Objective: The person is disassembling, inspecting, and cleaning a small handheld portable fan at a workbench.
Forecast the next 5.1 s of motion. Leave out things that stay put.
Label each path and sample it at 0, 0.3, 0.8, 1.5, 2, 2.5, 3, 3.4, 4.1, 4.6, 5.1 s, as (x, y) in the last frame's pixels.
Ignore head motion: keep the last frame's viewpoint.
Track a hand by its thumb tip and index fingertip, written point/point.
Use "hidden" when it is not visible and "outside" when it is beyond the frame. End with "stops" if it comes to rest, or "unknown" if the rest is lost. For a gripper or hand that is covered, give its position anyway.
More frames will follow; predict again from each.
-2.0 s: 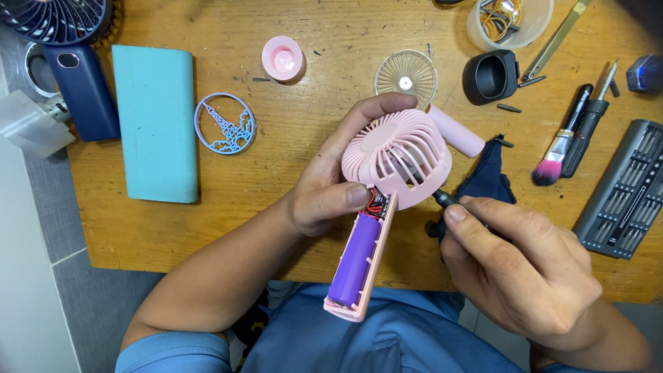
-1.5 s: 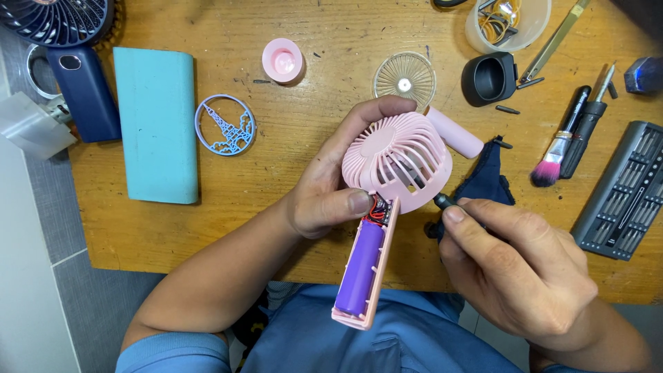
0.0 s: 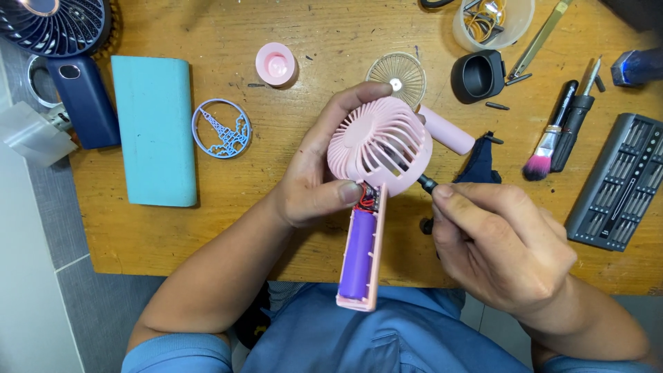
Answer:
pink handheld fan body: (377, 168) (329, 140) (345, 117) (389, 135) (403, 130) (404, 133) (403, 133) (404, 133) (403, 134) (406, 138) (389, 95)
dark gray precision screwdriver: (431, 186) (441, 184) (422, 190) (416, 195) (423, 187) (422, 187) (423, 189) (422, 189) (424, 186) (435, 178) (447, 171)
small pink motor cover: (357, 133) hidden hidden hidden hidden hidden hidden hidden hidden (298, 131) (298, 131)
small silver motor: hidden hidden hidden hidden hidden hidden hidden hidden hidden (370, 136) (350, 106)
purple cylindrical battery: (357, 255) (252, 165) (316, 141) (404, 108) (470, 87) (476, 95) (478, 98) (481, 100) (478, 93) (478, 104) (404, 38)
left hand: (356, 193)/(379, 86) (323, 141)/(363, 82) (323, 131)/(368, 76) (395, 194)/(381, 102) (406, 179)/(376, 98) (403, 182)/(384, 106) (406, 186)/(390, 106) (410, 184)/(392, 104) (404, 181)/(389, 110) (410, 187)/(392, 108) (389, 142)/(361, 75)
right hand: (437, 207)/(441, 192) (450, 200)/(457, 187) (434, 221)/(428, 199) (431, 217)/(427, 200) (434, 207)/(430, 190) (430, 205)/(426, 191) (433, 200)/(428, 188) (434, 202)/(428, 188) (434, 207)/(425, 192) (428, 205)/(423, 190) (463, 188)/(455, 166)

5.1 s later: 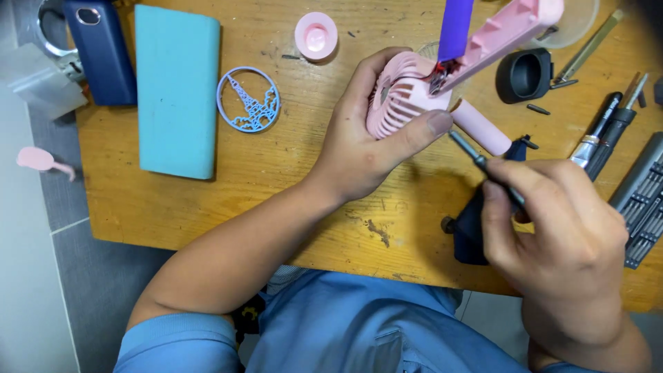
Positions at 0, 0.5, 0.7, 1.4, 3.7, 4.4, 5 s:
pink handheld fan body: (427, 85) (438, 64) (435, 72) (442, 144) (374, 153) (358, 165) (360, 152)
dark gray precision screwdriver: (485, 166) (454, 139) (435, 144) hidden (400, 129) stops
small silver motor: (384, 92) (404, 69) (400, 74) (435, 146) (374, 143) (369, 164) (365, 163)
purple cylindrical battery: (456, 26) (483, 10) (489, 26) (508, 170) (420, 170) (392, 190) (392, 184)
left hand: (438, 129)/(414, 56) (447, 110)/(394, 23) (442, 111)/(394, 23) (434, 175)/(472, 86) (307, 276)/(293, 240) (352, 200)/(360, 104) (346, 184)/(350, 100)
right hand: (498, 185)/(497, 161) (463, 173)/(461, 153) (439, 171)/(443, 162) (450, 187)/(496, 98) (444, 144)/(436, 107) (373, 205)/(384, 155) (371, 196)/(390, 151)

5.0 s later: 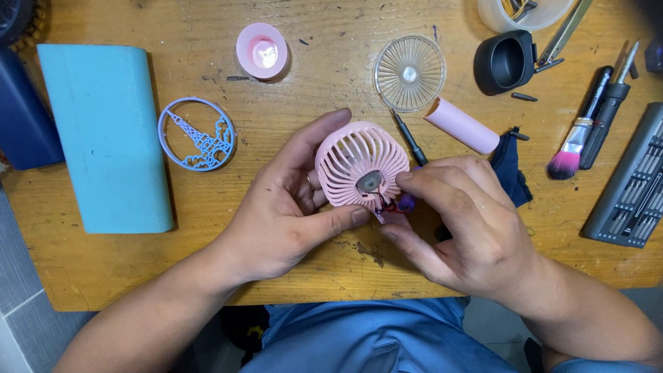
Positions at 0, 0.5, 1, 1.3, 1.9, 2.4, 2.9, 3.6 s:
pink handheld fan body: (363, 170) (371, 171) (407, 191) (397, 205) (393, 213) (425, 195) (417, 177) (403, 234)
translucent fan blade: hidden hidden (376, 201) (370, 197) (360, 190) (351, 185) (407, 150) (407, 150)
small silver motor: (370, 182) (375, 183) hidden hidden hidden hidden hidden (413, 215)
left hand: (358, 222)/(348, 119) (361, 224)/(354, 123) (359, 219)/(375, 173) (372, 240)/(380, 183) (371, 243)/(390, 197) (348, 207)/(357, 163) (365, 198)/(369, 146) (392, 226)/(407, 209)
right hand: (386, 226)/(405, 177) (384, 216)/(404, 166) (405, 254)/(431, 134) (393, 273)/(407, 156) (377, 280)/(385, 162) (413, 253)/(437, 143) (423, 249)/(450, 121) (421, 295)/(440, 191)

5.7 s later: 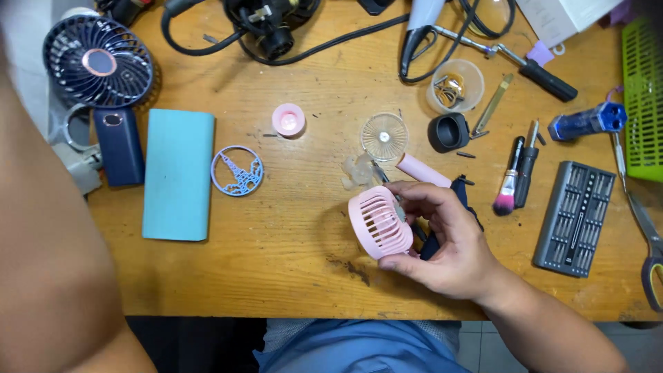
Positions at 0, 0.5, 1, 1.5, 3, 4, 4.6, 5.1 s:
small silver motor: (399, 211) (398, 224) (389, 220) (395, 225) (388, 223) (393, 228) (394, 239) (395, 239)
left hand: (58, 23)/outside (374, 250)/(381, 210) (363, 236)/(368, 194) (370, 245)/(367, 217) (363, 239)/(357, 224) (370, 249)/(359, 228) (367, 251)/(354, 238) (378, 274)/(349, 253)
right hand: (388, 266)/(402, 195) (380, 242)/(410, 211) (388, 245)/(411, 210) (389, 244)/(408, 210) (400, 242)/(426, 204) (404, 246)/(431, 233) (405, 253)/(420, 227) (400, 256)/(401, 228)

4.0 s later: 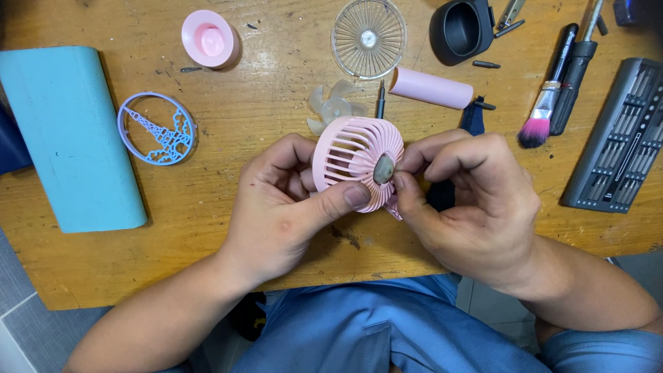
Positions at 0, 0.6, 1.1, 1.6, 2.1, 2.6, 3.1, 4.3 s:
pink handheld fan body: (358, 166) (362, 176) (355, 178) (355, 188) (358, 188) (357, 185) (353, 172) (351, 193)
small silver motor: (383, 169) (385, 185) (387, 184) (389, 199) (392, 200) (390, 198) (379, 179) (370, 195)
purple cylindrical battery: (409, 185) (409, 185) (409, 185) (390, 127) (396, 134) hidden hidden (374, 229)
left hand: (354, 199)/(338, 172) (350, 203)/(331, 186) (365, 236)/(325, 211) (374, 253)/(323, 233) (374, 254)/(328, 226) (367, 249)/(331, 219) (350, 219)/(325, 194) (347, 190)/(333, 187)
right hand: (397, 189)/(436, 173) (400, 201)/(422, 167) (394, 206)/(396, 171) (386, 214)/(402, 179) (388, 218)/(405, 181) (380, 216)/(403, 181) (385, 212)/(422, 153) (383, 201)/(378, 177)

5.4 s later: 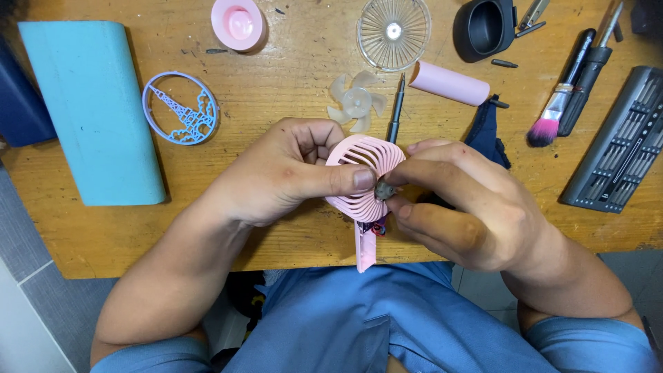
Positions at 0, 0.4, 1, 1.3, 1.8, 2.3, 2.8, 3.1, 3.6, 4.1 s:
pink handheld fan body: (365, 184) (365, 187) (365, 168) (353, 112) (372, 102) stops
dark gray precision screwdriver: (393, 134) (393, 134) (393, 134) (393, 134) (393, 134) (393, 134) (408, 132) (427, 135) (481, 103) (539, 186)
small silver motor: (385, 189) (386, 193) (394, 179) (399, 166) (389, 167) (375, 160) (361, 156) (358, 145) (361, 128) (370, 137)
purple cylindrical battery: (379, 223) (385, 218) (394, 210) (409, 170) stops
pink half-cylinder handle cover: (449, 84) (449, 84) (449, 84) (449, 84) (449, 84) (449, 84) (479, 74) (499, 79) stops
left hand: (360, 182)/(350, 174) (362, 179)/(354, 175) (359, 172)/(359, 159) (361, 202)/(361, 179) (379, 186)/(384, 152) (368, 176)/(377, 146) (366, 171)/(352, 145) (355, 163)/(348, 131) (362, 151)/(372, 103) (369, 156)/(379, 115)
right hand: (384, 212)/(404, 211) (382, 217)/(408, 213) (395, 202)/(430, 201) (391, 158)/(417, 154) (440, 110)/(457, 104) (450, 125)/(445, 104) (393, 157)/(402, 142) (417, 140)/(423, 114) (489, 124)/(474, 118) (488, 203)/(461, 159)

